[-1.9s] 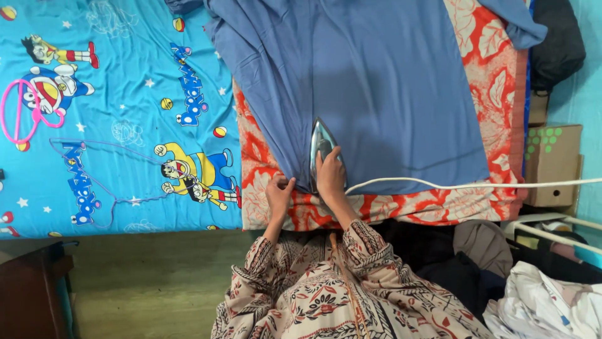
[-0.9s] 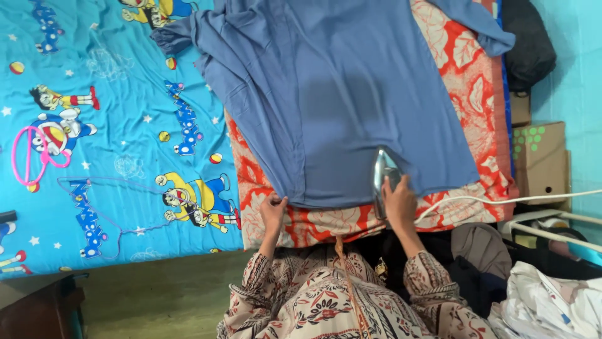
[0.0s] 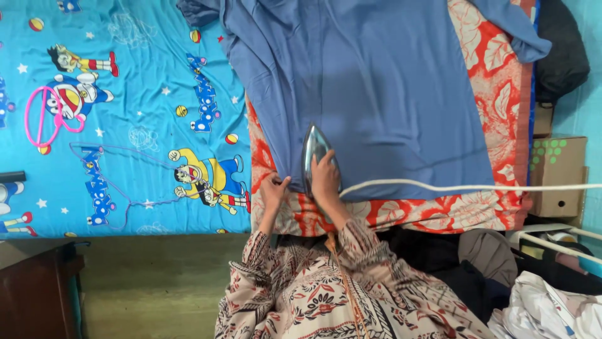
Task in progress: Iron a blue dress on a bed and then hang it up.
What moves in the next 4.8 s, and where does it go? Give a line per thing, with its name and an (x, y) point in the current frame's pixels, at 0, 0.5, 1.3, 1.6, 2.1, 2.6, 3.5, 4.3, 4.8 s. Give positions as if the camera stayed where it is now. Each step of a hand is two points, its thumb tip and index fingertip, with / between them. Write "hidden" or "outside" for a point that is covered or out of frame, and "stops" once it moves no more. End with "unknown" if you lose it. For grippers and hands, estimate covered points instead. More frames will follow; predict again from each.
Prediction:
electric iron: (318, 158) (315, 149) (321, 117) (319, 91) (317, 54) (314, 20) (340, 130) (504, 100) (501, 137)
blue dress: (362, 85) (362, 77) (366, 69) (370, 60) (367, 55) (361, 51) (359, 54) (348, 66) (353, 51)
left hand: (290, 176)/(281, 180) (289, 179)/(279, 182) (290, 179)/(280, 183) (289, 177)/(278, 181) (288, 174)/(281, 172) (286, 174)/(278, 175) (284, 168)/(278, 171) (289, 152)/(290, 151) (305, 136)/(308, 133)
right hand: (313, 155)/(330, 152) (310, 146)/(328, 144) (317, 112)/(334, 111) (315, 84)/(332, 82) (312, 42)/(330, 40) (307, 4)/(326, 1) (336, 125)/(355, 119) (507, 95)/(529, 88) (413, 144)/(412, 157)

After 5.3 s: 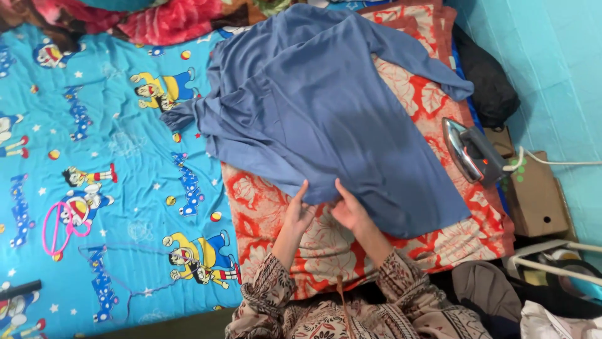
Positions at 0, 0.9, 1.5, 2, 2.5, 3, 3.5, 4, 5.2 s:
electric iron: (472, 153) (472, 153) (472, 153) (472, 153) (472, 153) (472, 153) (472, 153) (480, 159) (358, 133)
blue dress: (325, 118) (343, 102) (342, 77) (341, 51) (341, 116) (348, 152) (353, 156) (355, 150) (352, 141)
left hand: (304, 181)/(311, 181) (218, 98)/(221, 98) unknown
right hand: (340, 180)/(332, 181) (476, 91)/(470, 89) unknown

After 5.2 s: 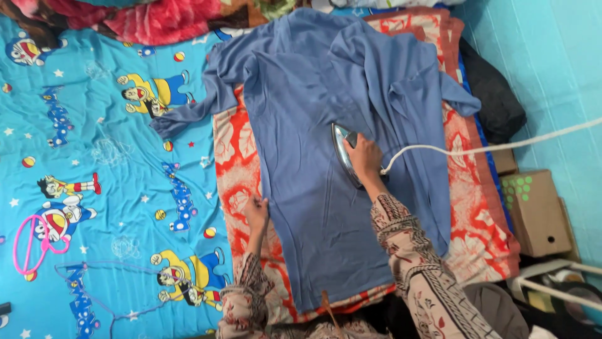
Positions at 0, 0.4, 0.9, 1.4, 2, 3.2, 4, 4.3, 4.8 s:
electric iron: (349, 153) (341, 117) (327, 94) (330, 137) (313, 124) (289, 158) (261, 109) (257, 105) (260, 133)
blue dress: (343, 160) (343, 152) (340, 145) (341, 152) (343, 149) (343, 139) (336, 125) (334, 122) (333, 130)
left hand: (267, 197)/(261, 200) (265, 198)/(261, 200) (262, 197)/(257, 195) (264, 196)/(259, 197) (266, 196)/(262, 201) (248, 116)/(237, 112) (235, 91)/(234, 92) (248, 144)/(245, 149) (272, 205)/(265, 206)
right hand: (342, 140)/(359, 141) (334, 103)/(349, 107) (319, 80)/(335, 80) (324, 125)/(339, 125) (305, 114)/(322, 112) (284, 147)/(298, 147) (258, 95)/(273, 97) (252, 92)/(267, 94) (255, 124)/(270, 123)

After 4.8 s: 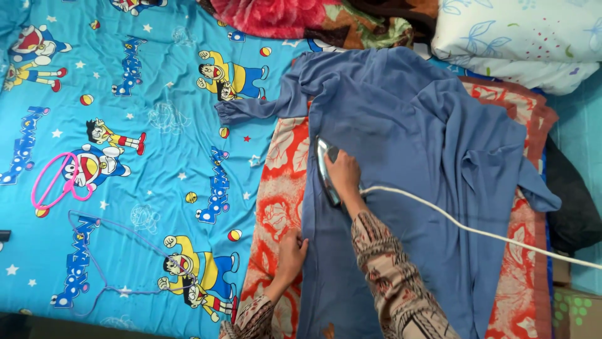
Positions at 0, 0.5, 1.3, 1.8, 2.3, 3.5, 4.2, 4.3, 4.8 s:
electric iron: (331, 169) (324, 157) (330, 197) (330, 201) (330, 202) (346, 280) (381, 203) (387, 195) (394, 191)
blue dress: (400, 193) (405, 192) (400, 194) (407, 207) (415, 214) (432, 232) (428, 226) (430, 226) (423, 223)
left hand: (306, 240)/(299, 239) (303, 244)/(297, 241) (298, 235)/(298, 240) (310, 262)/(303, 260) (314, 291)/(308, 291) (302, 298)/(302, 298) (320, 298)/(313, 299) (321, 297)/(314, 297) (321, 296)/(309, 289)
right hand: (324, 154)/(338, 158) (317, 142)/(331, 146) (321, 182)/(334, 187) (323, 188)/(335, 193) (325, 188)/(338, 193) (338, 269)/(351, 271) (378, 189)/(393, 194) (384, 180)/(399, 185) (394, 173)/(407, 180)

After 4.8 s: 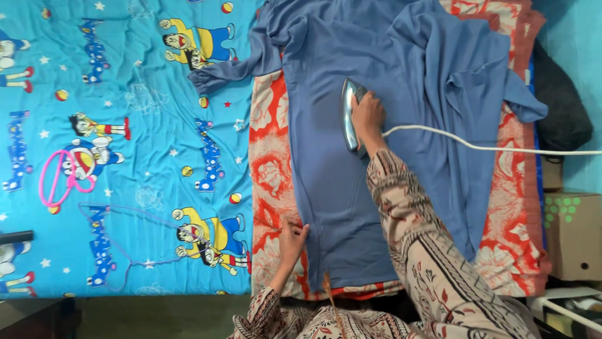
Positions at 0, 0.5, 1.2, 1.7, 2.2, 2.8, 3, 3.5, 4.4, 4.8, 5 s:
electric iron: (356, 113) (368, 162) (376, 174) (369, 114) (374, 115) (401, 195) (410, 217) (419, 211) (438, 231) (414, 244) (395, 247)
blue dress: (386, 137) (387, 138) (384, 137) (379, 139) (383, 140) (386, 143) (381, 140) (384, 140) (392, 146) (394, 150) (395, 153)
left hand: (307, 225)/(296, 222) (308, 225)/(301, 229) (309, 227)/(301, 224) (311, 228)/(300, 224) (315, 227)/(302, 221) (317, 239)/(307, 241) (322, 253)/(310, 251) (318, 252)/(311, 249) (329, 271)/(327, 266) (327, 272)/(322, 270) (327, 273)/(324, 270)
right hand: (351, 95)/(367, 99) (365, 151)/(380, 156) (373, 163)/(388, 167) (363, 99)/(380, 102) (368, 101)/(383, 104) (397, 183)/(412, 188) (407, 208)/(423, 213) (416, 203)/(433, 205) (431, 231)/(445, 221) (401, 253)/(415, 242) (382, 261)/(396, 250)

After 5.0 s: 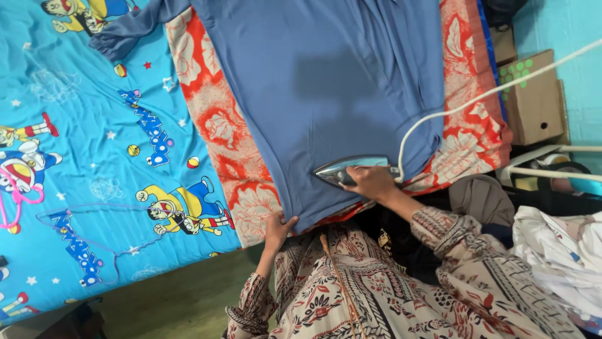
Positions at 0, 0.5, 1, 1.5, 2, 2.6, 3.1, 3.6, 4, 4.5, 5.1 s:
electric iron: (352, 172) (321, 154) (292, 123) (313, 142) (346, 154) (323, 77) (314, 124) (297, 163) (295, 184) (278, 154) (259, 116)
blue dress: (329, 75) (330, 76) (331, 74) (326, 80) (332, 84) (332, 79) (335, 71) (333, 68) (332, 64) stops
left hand: (298, 217)/(295, 215) (298, 223)/(293, 221) (298, 225)/(293, 223) (295, 223)/(290, 221) (297, 231)/(291, 231) (300, 228)/(295, 230) (297, 226)/(293, 226) (295, 227)/(293, 228) (296, 228)/(294, 229) (299, 232)/(298, 232) (300, 233)/(299, 234)
right hand: (343, 189)/(354, 175) (305, 161)/(321, 153) (274, 128)/(289, 115) (296, 142)/(310, 135) (330, 158)/(347, 148) (308, 67)/(328, 61) (301, 120)/(317, 115) (285, 162)/(300, 159) (284, 179)/(298, 174) (266, 148)/(280, 143) (246, 107)/(262, 101)

